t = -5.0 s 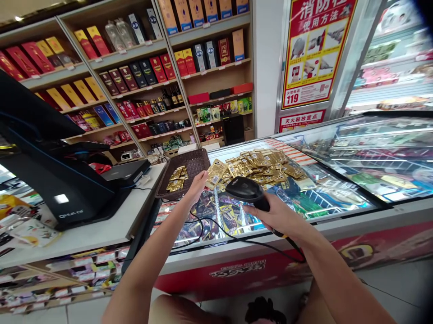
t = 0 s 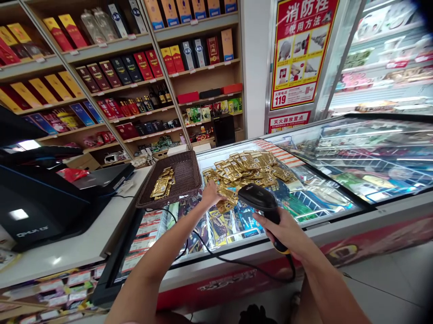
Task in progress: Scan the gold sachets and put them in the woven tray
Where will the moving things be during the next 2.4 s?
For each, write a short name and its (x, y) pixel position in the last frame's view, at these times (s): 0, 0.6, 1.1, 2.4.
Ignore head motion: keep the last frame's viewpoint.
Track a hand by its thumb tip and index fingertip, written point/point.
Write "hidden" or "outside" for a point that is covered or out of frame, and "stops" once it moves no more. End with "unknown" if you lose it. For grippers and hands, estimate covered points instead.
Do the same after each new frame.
black handheld barcode scanner: (262, 202) (257, 205) (250, 208) (237, 204)
gold sachet: (222, 191) (214, 182) (211, 185) hidden
left hand: (228, 198)/(220, 187) (203, 181)/(206, 181) (201, 183)/(203, 181) unknown
right hand: (252, 214)/(260, 220) (248, 220)/(255, 223) (242, 223)/(248, 226) (229, 215)/(236, 218)

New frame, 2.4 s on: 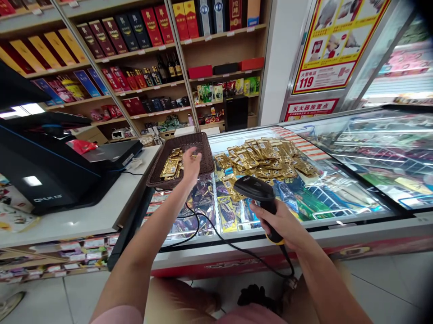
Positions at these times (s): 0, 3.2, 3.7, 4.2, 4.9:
black handheld barcode scanner: (258, 193) (253, 148) (252, 149) (245, 151) (240, 156)
gold sachet: hidden (225, 152) (217, 141) stops
right hand: (250, 204)/(253, 208) (245, 151)/(248, 158) (244, 153)/(247, 159) (237, 158)/(242, 164) (232, 165)/(238, 167)

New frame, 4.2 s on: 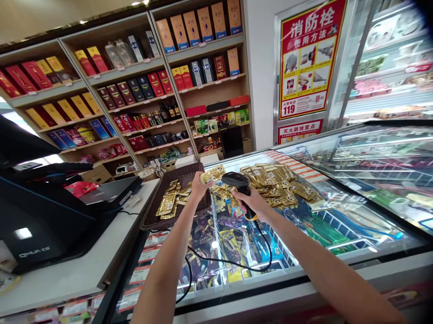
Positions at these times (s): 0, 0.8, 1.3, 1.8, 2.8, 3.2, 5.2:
black handheld barcode scanner: (239, 184) (236, 189) (236, 188) (239, 185) (248, 178) (246, 180) (260, 171)
gold sachet: (213, 175) (211, 173) (206, 174) (190, 188) hidden hidden hidden
gold sachet: hidden hidden hidden hidden (228, 195) (207, 177) hidden
left hand: (214, 182)/(206, 176) (203, 173)/(203, 174) (197, 173)/(198, 173) (197, 171)/(195, 168) (226, 191)/(222, 185) (207, 174)/(205, 175) (240, 182)/(235, 180)
right hand: (232, 193)/(239, 198) (228, 200)/(235, 201) (229, 198)/(235, 200) (231, 193)/(238, 197) (240, 184)/(245, 189) (239, 187)/(243, 191) (251, 174)/(256, 180)

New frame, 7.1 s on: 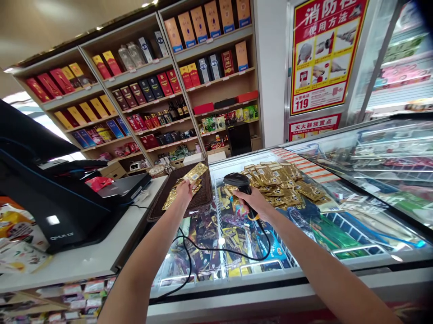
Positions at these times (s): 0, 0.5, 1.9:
black handheld barcode scanner: (240, 184) (246, 178) (250, 174)
right hand: (232, 192)/(242, 198) (239, 185)/(246, 191) (241, 181)/(249, 188)

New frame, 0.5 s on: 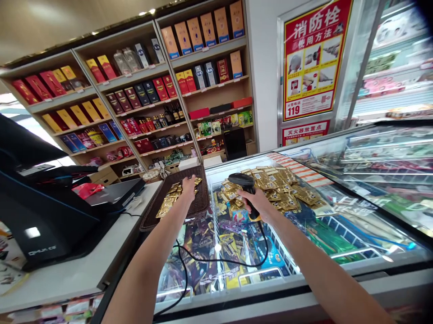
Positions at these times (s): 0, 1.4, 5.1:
black handheld barcode scanner: (244, 184) (248, 180) (251, 174)
right hand: (237, 192)/(244, 197) (240, 188)/(247, 194) (242, 181)/(243, 183)

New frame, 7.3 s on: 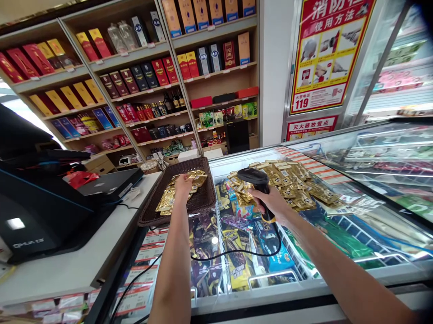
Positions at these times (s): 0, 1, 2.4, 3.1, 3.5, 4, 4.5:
black handheld barcode scanner: (256, 180) (268, 172) (256, 179) (258, 179) (260, 180) (271, 173) (271, 171)
gold sachet: hidden hidden (221, 171) (210, 172) hidden hidden hidden
right hand: (247, 189)/(256, 195) (257, 178)/(264, 186) (246, 189)/(255, 197) (247, 189)/(256, 197) (250, 187)/(259, 195) (260, 178)/(267, 187) (260, 176)/(266, 185)

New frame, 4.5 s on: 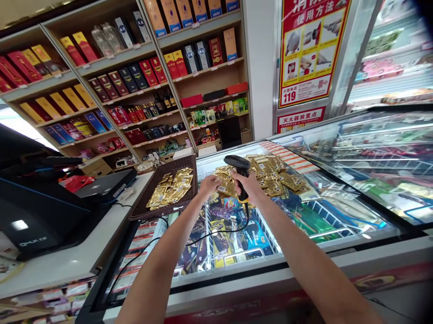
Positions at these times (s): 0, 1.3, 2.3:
black handheld barcode scanner: (239, 167) (221, 180) (226, 174)
gold sachet: (223, 183) (197, 165) hidden
left hand: (224, 179)/(218, 182) (189, 167)/(189, 167) unknown
right hand: (229, 171)/(237, 179) (214, 192)/(221, 195) (218, 184)/(227, 190)

